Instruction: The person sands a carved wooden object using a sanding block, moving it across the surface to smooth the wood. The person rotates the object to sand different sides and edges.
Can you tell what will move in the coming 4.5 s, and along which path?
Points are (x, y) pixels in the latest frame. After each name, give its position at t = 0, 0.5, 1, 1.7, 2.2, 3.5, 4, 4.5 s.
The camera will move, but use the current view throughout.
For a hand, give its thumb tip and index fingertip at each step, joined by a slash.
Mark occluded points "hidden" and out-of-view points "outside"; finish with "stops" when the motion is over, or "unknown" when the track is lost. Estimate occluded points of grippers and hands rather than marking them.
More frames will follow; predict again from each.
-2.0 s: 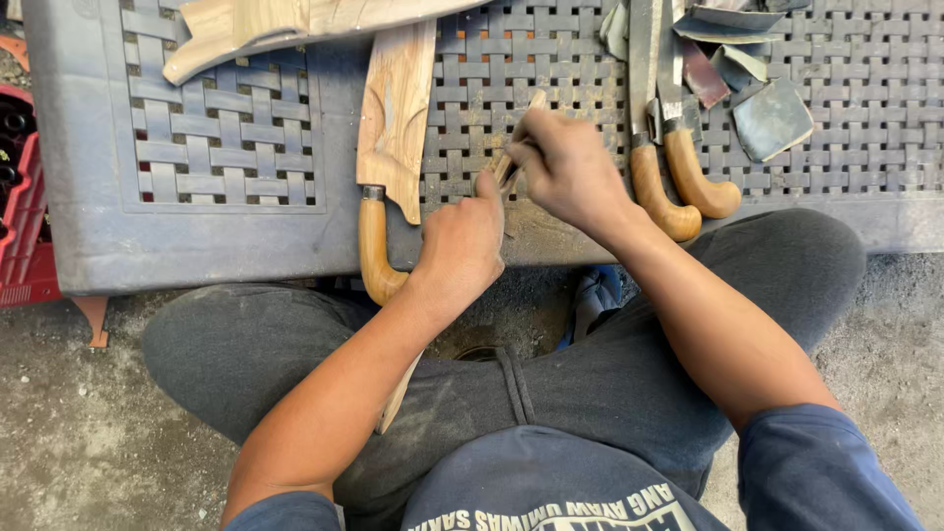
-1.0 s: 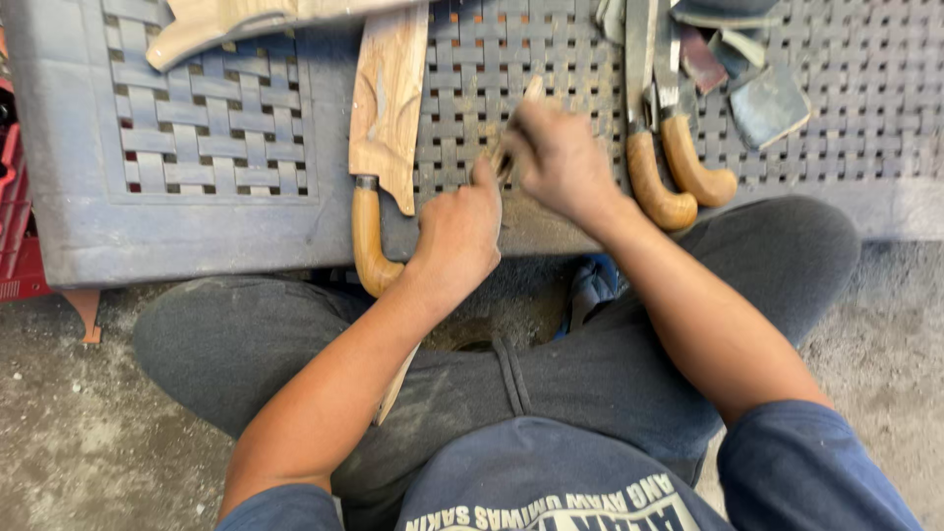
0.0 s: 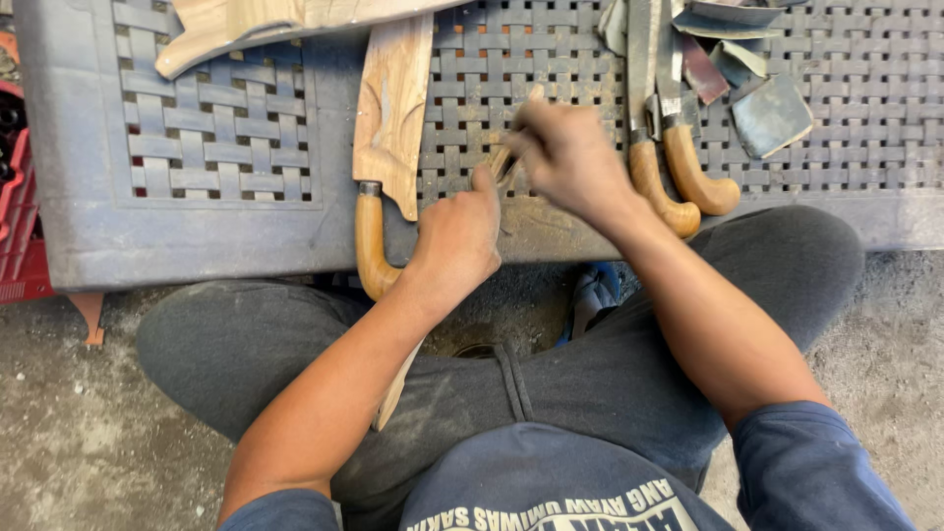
carved wooden knife sheath: (463, 245) (460, 236) (458, 244) (468, 243) (472, 136) (393, 193) (381, 191) (385, 191)
maroon sandpaper sanding stick: (522, 143) (530, 122) (509, 152) (551, 142) (596, 82) (528, 203) (511, 190) (519, 199)
left hand: (471, 233)/(476, 186) (475, 235)/(473, 185) (470, 224)/(469, 179) (486, 230)/(480, 187) (511, 170)/(443, 46) (469, 209)/(463, 139) (462, 203)/(490, 79) (467, 219)/(497, 113)
right hand: (512, 123)/(523, 126) (510, 122)/(525, 122) (511, 132)/(526, 128) (534, 141)/(545, 137) (593, 114)/(610, 96) (527, 215)/(515, 230) stops

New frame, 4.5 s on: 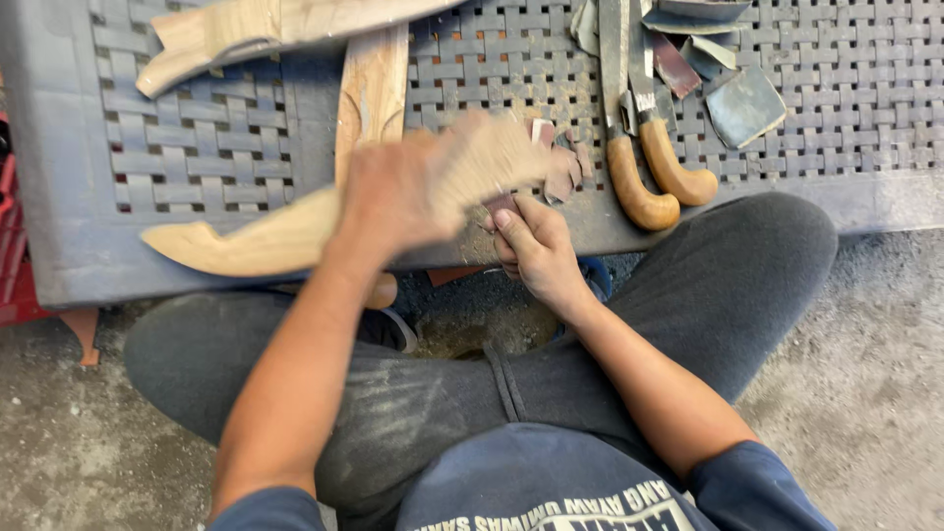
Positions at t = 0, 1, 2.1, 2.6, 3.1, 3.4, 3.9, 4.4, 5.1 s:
carved wooden knife sheath: (369, 204) (383, 208) (350, 189) (371, 205) (396, 213) (404, 216) (392, 166) (383, 179) (372, 192)
maroon sandpaper sanding stick: (500, 205) (502, 206) (498, 195) (504, 209) (506, 215) (506, 219) (504, 184) (503, 201) (505, 204)
left hand: (451, 226)/(474, 123) (449, 222)/(467, 116) (446, 212)/(469, 107) (447, 224)/(479, 119) (458, 223)/(478, 115) (469, 221)/(484, 113) (453, 177)/(450, 102) (463, 166)/(452, 103) (459, 200)/(430, 85)
right hand: (505, 218)/(495, 233) (504, 217)/(496, 232) (508, 221)/(500, 236) (511, 219)/(502, 234) (517, 215)/(507, 233) (516, 213)/(508, 233) (527, 222)/(517, 236) (531, 240)/(525, 257) (527, 237)/(520, 257)

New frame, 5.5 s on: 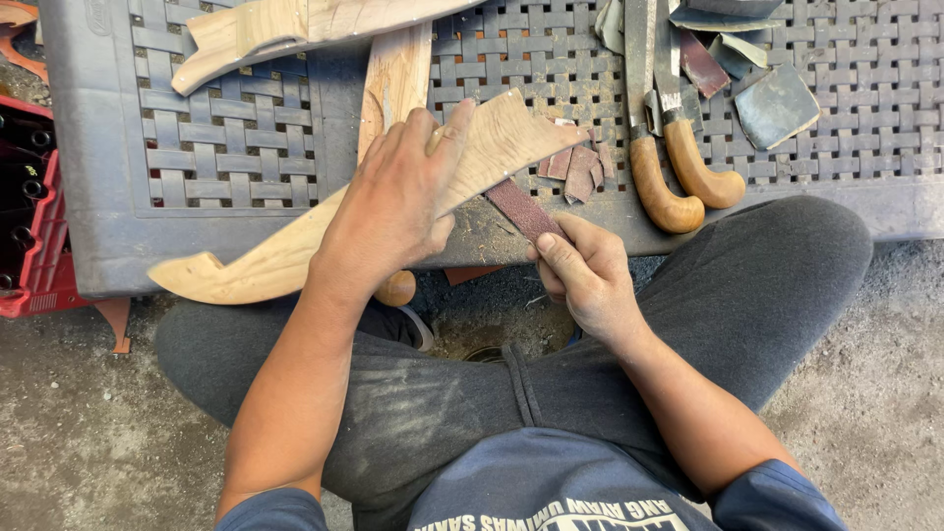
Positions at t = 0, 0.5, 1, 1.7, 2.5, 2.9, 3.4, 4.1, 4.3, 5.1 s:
carved wooden knife sheath: (376, 204) (393, 199) (402, 201) (411, 191) (426, 206) (408, 191) (415, 204) (381, 183) (414, 201) (386, 168)
maroon sandpaper sanding stick: (521, 209) (527, 200) (528, 202) (541, 199) (541, 210) (539, 199) (539, 209) (538, 194) (544, 217) (546, 186)
left hand: (429, 208)/(459, 96) (436, 207)/(464, 100) (445, 216)/(471, 108) (460, 202)/(484, 98) (468, 225)/(520, 125) (467, 218)/(512, 118) (459, 222)/(513, 118) (445, 199)/(478, 88) (456, 217)/(499, 114) (456, 200)/(496, 91)
right hand: (544, 234)/(533, 253) (546, 224)/(538, 248) (542, 228)/(532, 248) (553, 222)/(545, 243) (546, 208)/(537, 227) (548, 210)/(537, 231) (547, 213)/(536, 232) (552, 218)/(546, 238) (547, 212)/(538, 233) (556, 202)/(542, 222)

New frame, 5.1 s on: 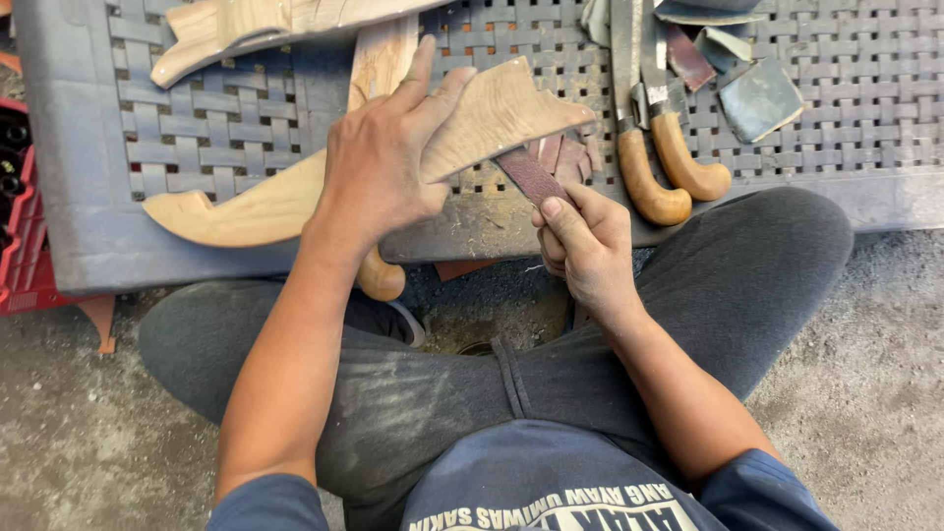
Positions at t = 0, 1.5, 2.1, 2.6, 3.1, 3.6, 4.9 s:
carved wooden knife sheath: (372, 162) (392, 191) (294, 167) (355, 177) (346, 194) (345, 204) (430, 254)
maroon sandpaper sanding stick: (533, 178) (538, 198) (531, 183) (533, 149) (494, 206) (502, 196) (577, 191)
left hand: (443, 194)/(481, 84) (452, 200)/(486, 98) (391, 150)/(368, 29) (409, 184)/(423, 114) (401, 192)/(409, 110) (407, 209)/(421, 115) (421, 161)/(506, 175)
right hand: (544, 195)/(530, 216) (535, 194)/(526, 217) (559, 208)/(547, 230) (558, 196)/(547, 216) (534, 228)/(532, 254) (524, 218)/(520, 238) (601, 230)/(623, 176)

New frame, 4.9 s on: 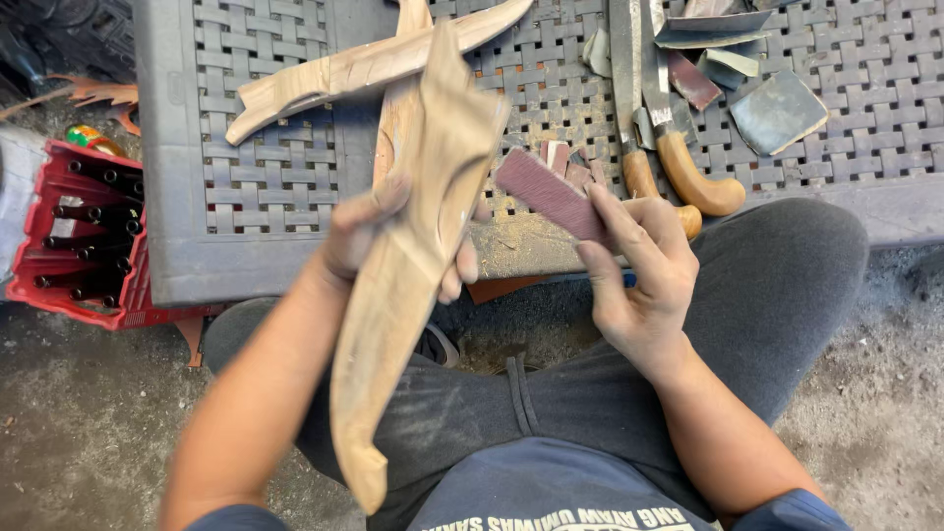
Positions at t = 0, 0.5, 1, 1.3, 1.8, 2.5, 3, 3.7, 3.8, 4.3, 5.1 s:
carved wooden knife sheath: (410, 258) (425, 265) (403, 265) (434, 283) (424, 283) (411, 285) (427, 293) (411, 283) (439, 276) (410, 288) (427, 295)
maroon sandpaper sanding stick: (552, 198) (497, 232) (496, 237) (476, 218) (486, 230) (482, 248) (458, 234) (480, 248) (464, 211) (479, 252) (458, 239)
left hand: (396, 174)/(483, 184) (393, 182)/(466, 204) (375, 188)/(451, 207) (463, 248)/(486, 247) (456, 270)/(469, 253) (451, 267)/(468, 245) (457, 282)/(470, 264) (452, 268)/(466, 255) (454, 277)/(469, 270) (446, 273)/(463, 258) (456, 293)/(469, 267)
right hand: (579, 234)/(592, 181) (516, 272)/(532, 246) (518, 273)/(537, 253) (489, 249)/(509, 228) (516, 254)/(518, 266) (497, 252)/(501, 266) (496, 255)/(492, 253) (500, 252)/(499, 263) (502, 242)/(496, 248) (497, 256)/(501, 270) (498, 256)/(490, 259)

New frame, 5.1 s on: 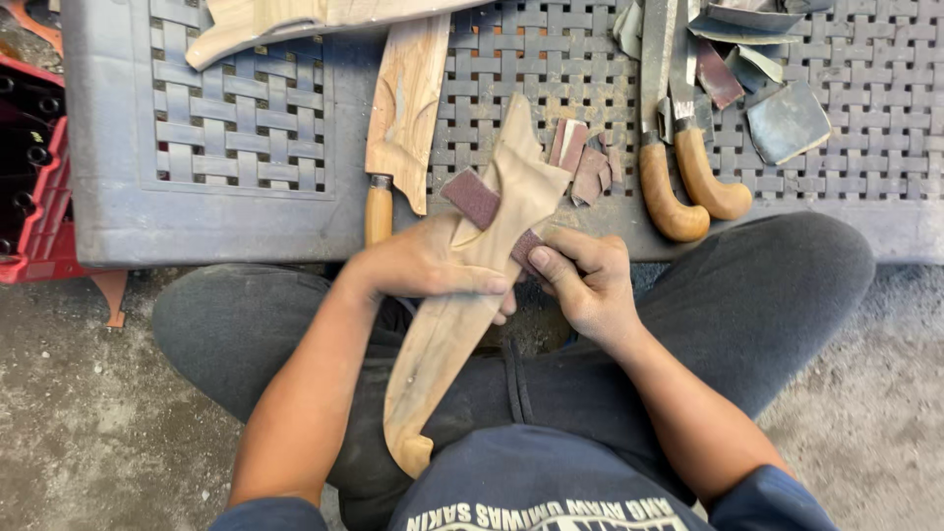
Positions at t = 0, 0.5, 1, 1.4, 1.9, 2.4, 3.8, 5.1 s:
carved wooden knife sheath: (465, 280) (469, 255) (449, 270) (454, 263) (459, 274) (481, 259) (453, 170) (487, 254)
maroon sandpaper sanding stick: (501, 224) (507, 202) (513, 235) (520, 239) (501, 228) (509, 206) (647, 155) (615, 177)
left hand: (501, 283)/(510, 256) (502, 284)/(504, 287) (497, 269)/(506, 246) (496, 276)/(506, 259) (493, 285)/(506, 275) (510, 286)/(521, 274) (518, 154)/(504, 68) (534, 252)/(488, 147)
right hand: (544, 247)/(533, 249) (541, 241)/(545, 263) (543, 254)/(542, 268) (542, 255)/(547, 273) (537, 254)/(540, 267) (543, 242)/(538, 255) (675, 181)/(697, 150) (591, 198)/(611, 148)

